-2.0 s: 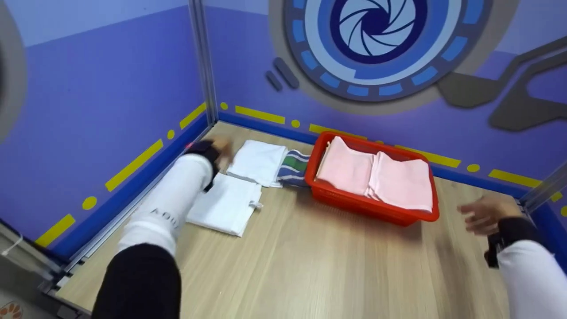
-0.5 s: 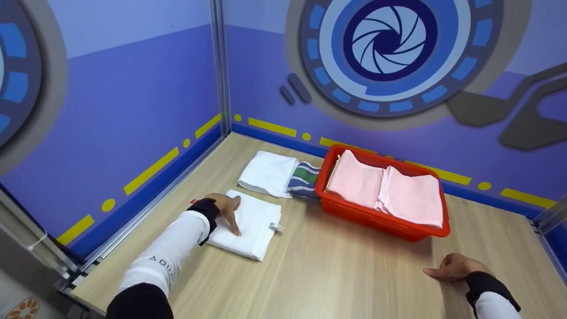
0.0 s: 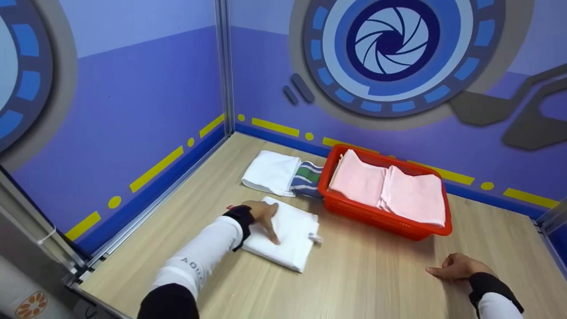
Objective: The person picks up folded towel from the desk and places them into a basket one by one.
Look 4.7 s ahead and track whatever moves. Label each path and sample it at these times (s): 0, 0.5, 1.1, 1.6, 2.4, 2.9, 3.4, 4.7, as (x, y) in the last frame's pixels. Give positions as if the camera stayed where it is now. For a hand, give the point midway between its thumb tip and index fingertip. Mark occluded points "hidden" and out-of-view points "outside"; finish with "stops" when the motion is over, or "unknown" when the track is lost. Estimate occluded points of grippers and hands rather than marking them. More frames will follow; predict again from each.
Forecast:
folded white towel with tag: (283, 234) (315, 243) (356, 254) (361, 256) (362, 256) (366, 256) (371, 259) (411, 249)

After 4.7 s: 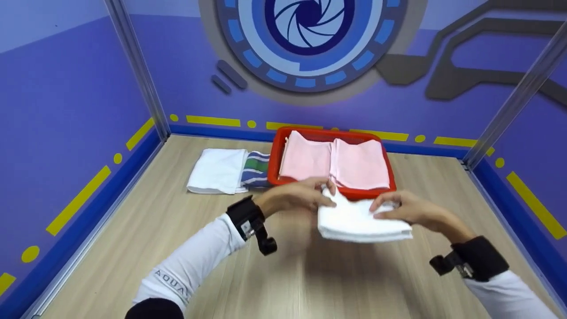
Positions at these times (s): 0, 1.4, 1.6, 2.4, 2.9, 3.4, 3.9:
folded white towel with tag: (361, 219) (315, 156) stops
folded white towel: (218, 170) (216, 169) (215, 173) (223, 219) (248, 237) (319, 232) (325, 232)
left hand: (335, 201) (236, 167) (229, 179) (225, 225) (257, 240) (323, 237) unknown

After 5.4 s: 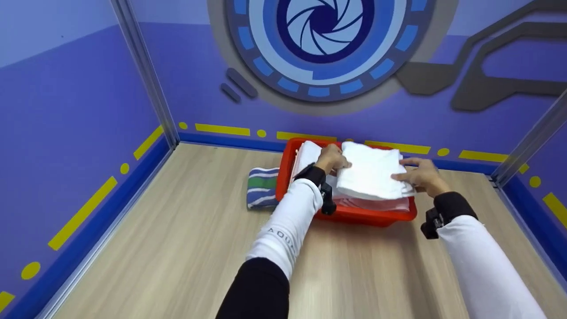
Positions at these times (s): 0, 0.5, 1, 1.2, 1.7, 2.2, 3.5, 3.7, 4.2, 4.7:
blue and green striped towel: (262, 187) (262, 187) (264, 186) (267, 188) (256, 228) (264, 237) (320, 248) (321, 248) (321, 248) (335, 251)
right hand: (398, 172) (408, 180) (405, 254) (402, 256) (403, 260) (402, 258) (404, 260) (403, 260) (404, 262) (389, 256)

